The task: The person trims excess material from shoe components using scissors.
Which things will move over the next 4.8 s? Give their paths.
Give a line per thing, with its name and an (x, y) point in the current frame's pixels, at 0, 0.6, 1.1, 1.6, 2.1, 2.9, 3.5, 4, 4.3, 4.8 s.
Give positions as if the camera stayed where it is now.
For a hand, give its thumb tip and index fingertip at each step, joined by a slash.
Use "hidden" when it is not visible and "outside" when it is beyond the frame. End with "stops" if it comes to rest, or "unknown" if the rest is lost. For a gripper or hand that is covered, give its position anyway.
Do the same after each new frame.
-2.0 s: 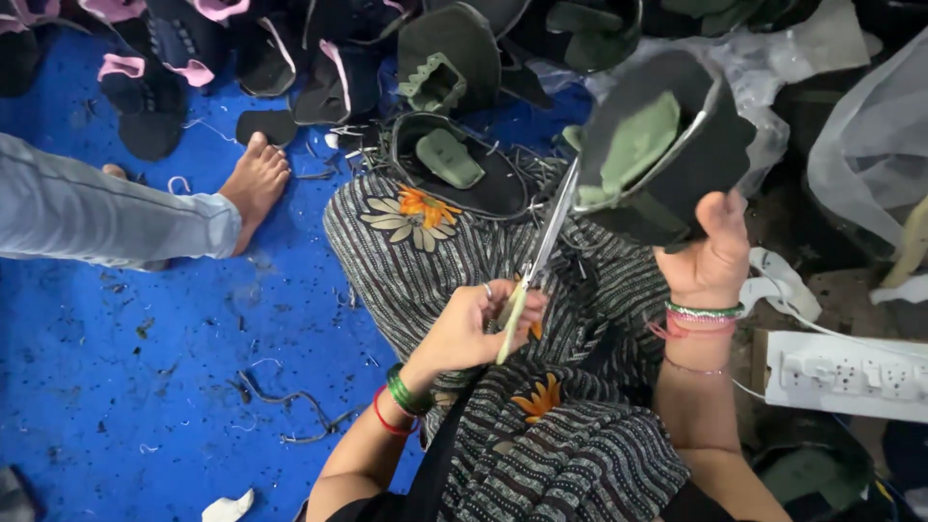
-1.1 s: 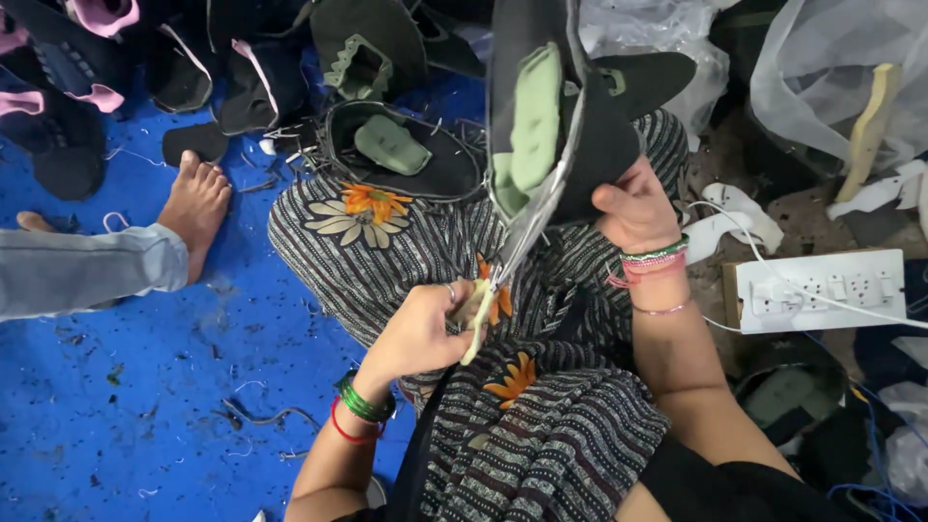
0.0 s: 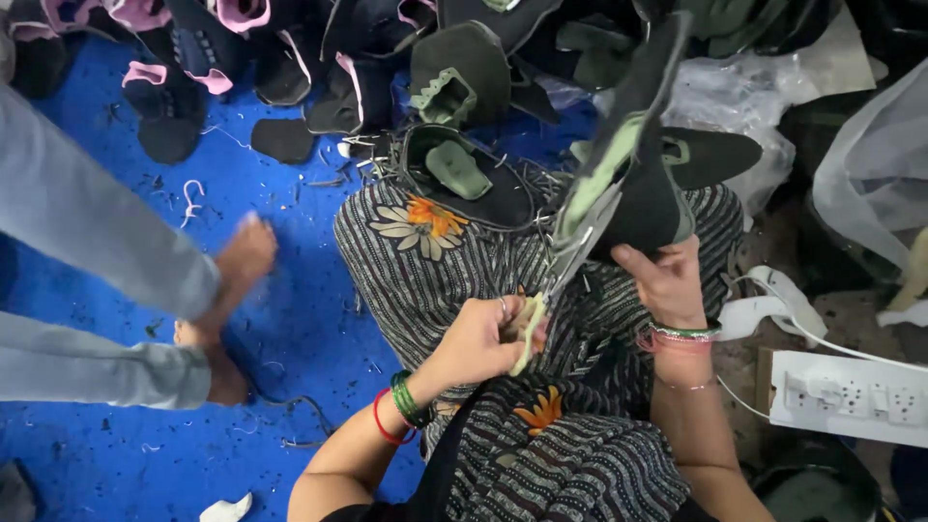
metal scissors with pale yellow handles: (558, 278) (562, 274) (558, 295) (566, 294) (574, 330) (576, 322) (569, 288) (576, 305) (591, 314) (578, 304)
black shoe upper with green tongue: (626, 160) (617, 174) (653, 169) (647, 174) (634, 188) (633, 192) (662, 178) (679, 190) (664, 199) (643, 204)
left hand: (530, 347)/(542, 326) (539, 330)/(543, 305) (522, 350)/(542, 313) (529, 348)/(548, 324) (521, 369)/(548, 343) (522, 362)/(551, 332) (542, 338)/(558, 316) (539, 382)/(569, 340) (561, 370)/(582, 339) (558, 366)/(577, 337)
right hand: (619, 253)/(634, 203) (611, 257)/(616, 212) (689, 241)/(694, 186) (660, 259)/(673, 194) (685, 279)/(665, 253) (677, 288)/(661, 237) (637, 267)/(663, 207) (697, 254)/(705, 199) (669, 273)/(687, 215) (638, 275)/(662, 219)

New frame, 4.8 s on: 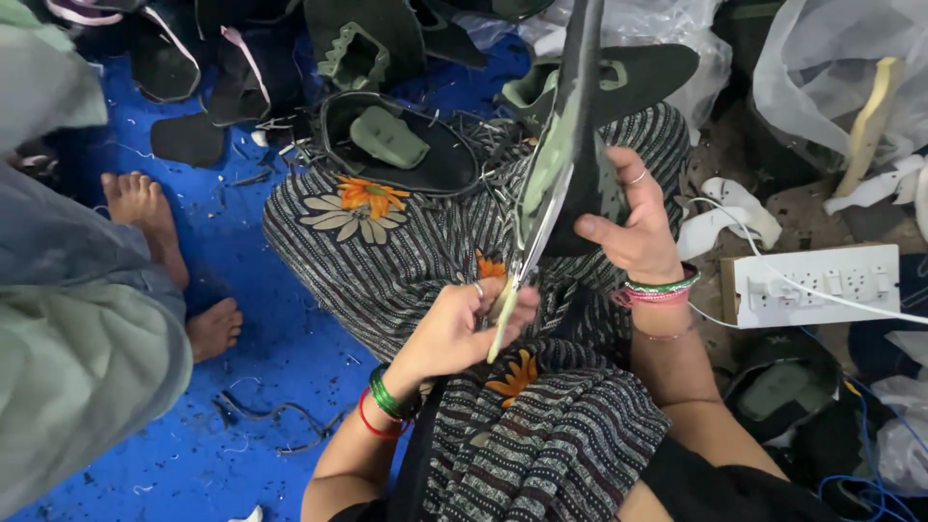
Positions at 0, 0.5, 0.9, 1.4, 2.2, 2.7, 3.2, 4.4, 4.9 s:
metal scissors with pale yellow handles: (525, 264) (507, 241) (492, 227) (519, 260) (508, 262) (491, 249) (484, 242) (485, 247) (486, 256)
black shoe upper with green tongue: (570, 145) (560, 130) (550, 142) (567, 152) (564, 145) (567, 149) (560, 159) (600, 149) (615, 144)
left hand: (515, 332)/(530, 298) (503, 312)/(510, 284) (506, 310)/(513, 280) (514, 344)/(533, 287) (514, 345)/(537, 291) (505, 338)/(524, 286) (495, 328)/(511, 293) (488, 329)/(506, 303) (476, 337)/(496, 313)
right hand: (578, 223)/(593, 158) (554, 213)/(572, 161) (550, 227)/(567, 170) (566, 237)/(578, 177) (557, 233)/(574, 182) (562, 245)/(579, 189) (569, 250)/(583, 197) (605, 235)/(611, 190) (624, 220)/(625, 188)

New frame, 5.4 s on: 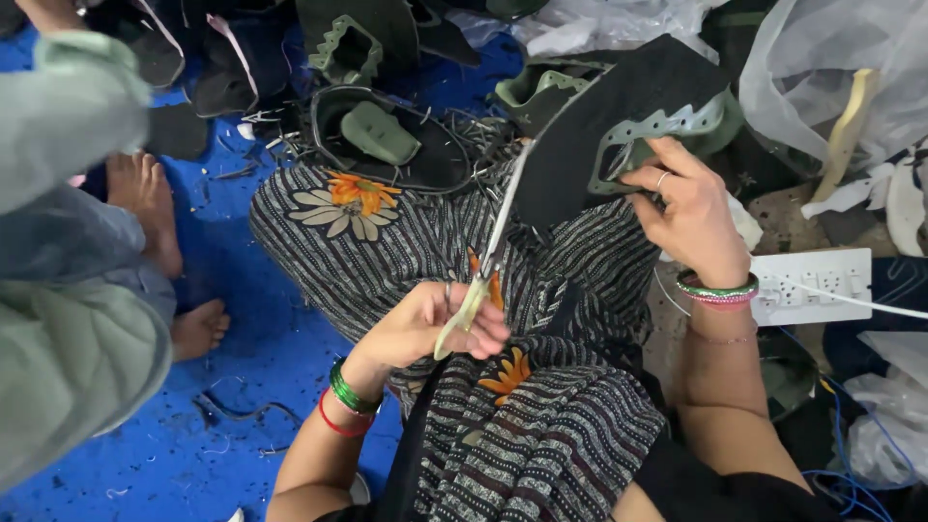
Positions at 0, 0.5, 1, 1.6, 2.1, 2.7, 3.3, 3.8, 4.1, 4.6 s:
metal scissors with pale yellow handles: (487, 261) (456, 191) (497, 184) (504, 245) (544, 272) (531, 270) (532, 279) (534, 275) (544, 282) (502, 248)
black shoe upper with green tongue: (621, 130) (585, 154) (530, 186) (654, 90) (668, 95) (673, 109) (658, 111) (652, 106) (619, 120) (636, 145)
left hand: (472, 343)/(498, 316) (502, 255)/(495, 243) (524, 240)/(506, 226) (516, 312)/(537, 312) (558, 331)/(552, 323) (545, 337)/(544, 328) (540, 348)/(549, 336) (541, 340)/(548, 330) (546, 345)/(562, 327) (537, 317)/(544, 303)
right hand: (639, 198)/(630, 176) (606, 205)/(593, 194) (555, 230)/(550, 203) (666, 101)/(663, 103) (674, 109)/(675, 93) (672, 123)/(685, 113) (635, 154)/(653, 117) (622, 168)/(647, 124) (601, 198)/(616, 158) (698, 157)/(649, 120)

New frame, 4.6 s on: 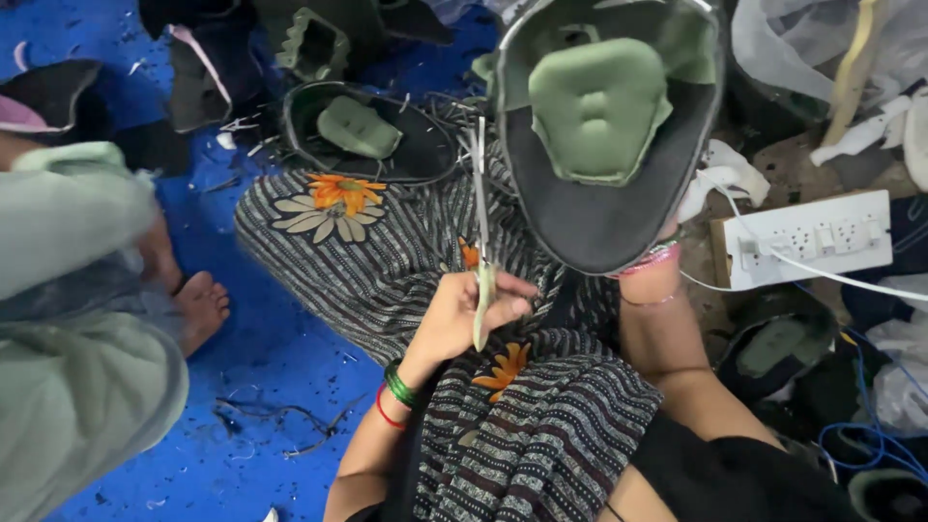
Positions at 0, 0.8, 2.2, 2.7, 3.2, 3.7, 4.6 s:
metal scissors with pale yellow handles: (483, 244) (426, 219) (523, 274) (498, 273) (517, 266) (485, 267) (465, 226)
black shoe upper with green tongue: (606, 123) (563, 139) (524, 120) (543, 105) (539, 111) (584, 121) (610, 126)
left hand: (524, 311)/(531, 294) (502, 249)/(470, 279) (522, 334)/(499, 313) (495, 331)/(501, 312) (517, 314)/(508, 308) (481, 322)/(485, 298) (449, 259)/(443, 235)
right hand: (672, 129)/(617, 95) (691, 105)/(625, 67) (638, 178)/(621, 114) (635, 200)/(627, 156) (605, 212)/(603, 150) (633, 206)/(617, 122) (597, 212)/(595, 124)

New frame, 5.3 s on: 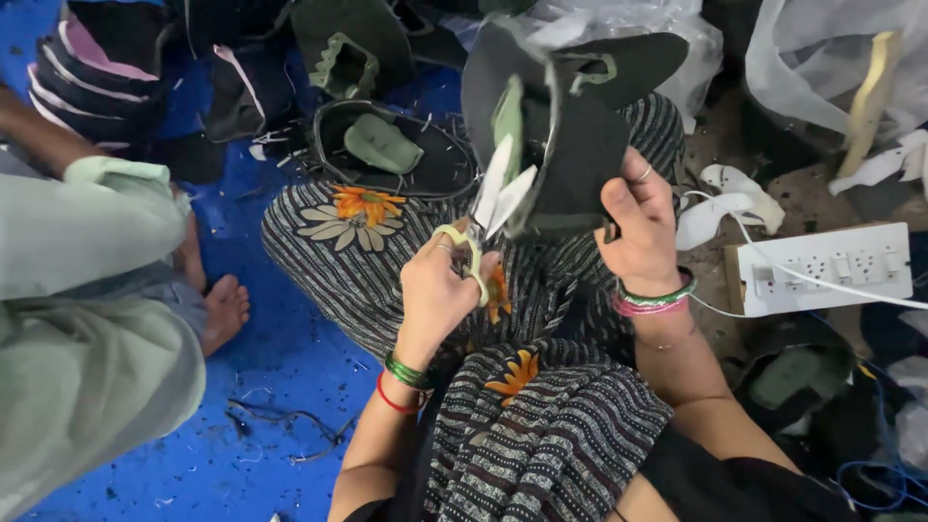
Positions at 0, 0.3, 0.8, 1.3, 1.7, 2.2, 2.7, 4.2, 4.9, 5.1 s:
metal scissors with pale yellow handles: (481, 225) (429, 211) (454, 208) (349, 210) (379, 215) (353, 223) (471, 273) (500, 278) (495, 267) (493, 257)
black shoe upper with green tongue: (548, 130) (522, 162) (520, 237) hidden hidden hidden hidden hidden hidden hidden
black shoe upper with green tongue: (602, 70) (602, 70) (602, 70) (602, 70) (541, 67) (264, 268) (517, 139) (474, 154) (442, 164) (434, 168)
left hand: (494, 256)/(472, 229) (487, 254)/(473, 254) (457, 245)/(436, 237) (394, 227)/(375, 218) (417, 230)/(396, 225) (459, 247)/(430, 245) (507, 291)/(491, 271) (485, 335)/(479, 311) (486, 321)/(482, 272) (484, 310)/(481, 289)
right hand: (614, 185)/(595, 139) (663, 204)/(625, 190) (540, 209)/(548, 191) unknown

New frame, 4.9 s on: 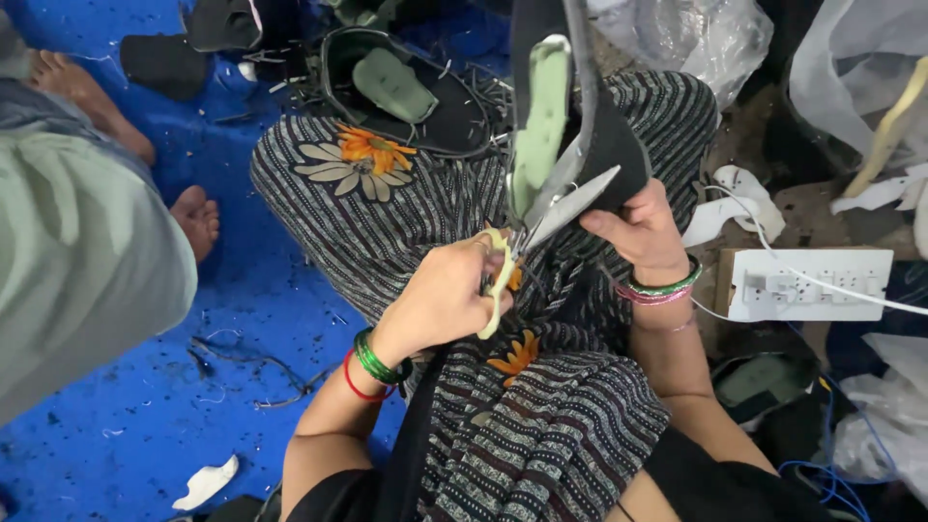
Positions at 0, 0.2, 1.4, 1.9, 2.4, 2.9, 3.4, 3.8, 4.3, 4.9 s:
metal scissors with pale yellow handles: (525, 244) (521, 231) (501, 198) (435, 178) (552, 270) (537, 239) (545, 247) (532, 245) (540, 244) (538, 227)
black shoe upper with green tongue: (573, 119) (582, 122) (632, 113) (669, 104) (611, 121) (618, 121) (643, 117) (625, 133) (634, 128) (619, 125)
left hand: (507, 298)/(509, 246) (503, 286)/(503, 263) (481, 241)/(463, 233) (437, 220)/(409, 199) (517, 336)/(539, 295) (507, 292)/(513, 248) (523, 303)/(531, 274) (515, 314)/(533, 276) (510, 300)/(518, 248) (523, 296)/(534, 249)
right hand: (583, 223)/(577, 193) (573, 209)/(572, 176) (610, 204)/(611, 164) (731, 150)/(704, 124) (663, 205)/(643, 155) (616, 204)/(622, 140) (591, 184)/(610, 140) (589, 231)/(599, 175) (628, 196)/(664, 128) (589, 213)/(624, 158)

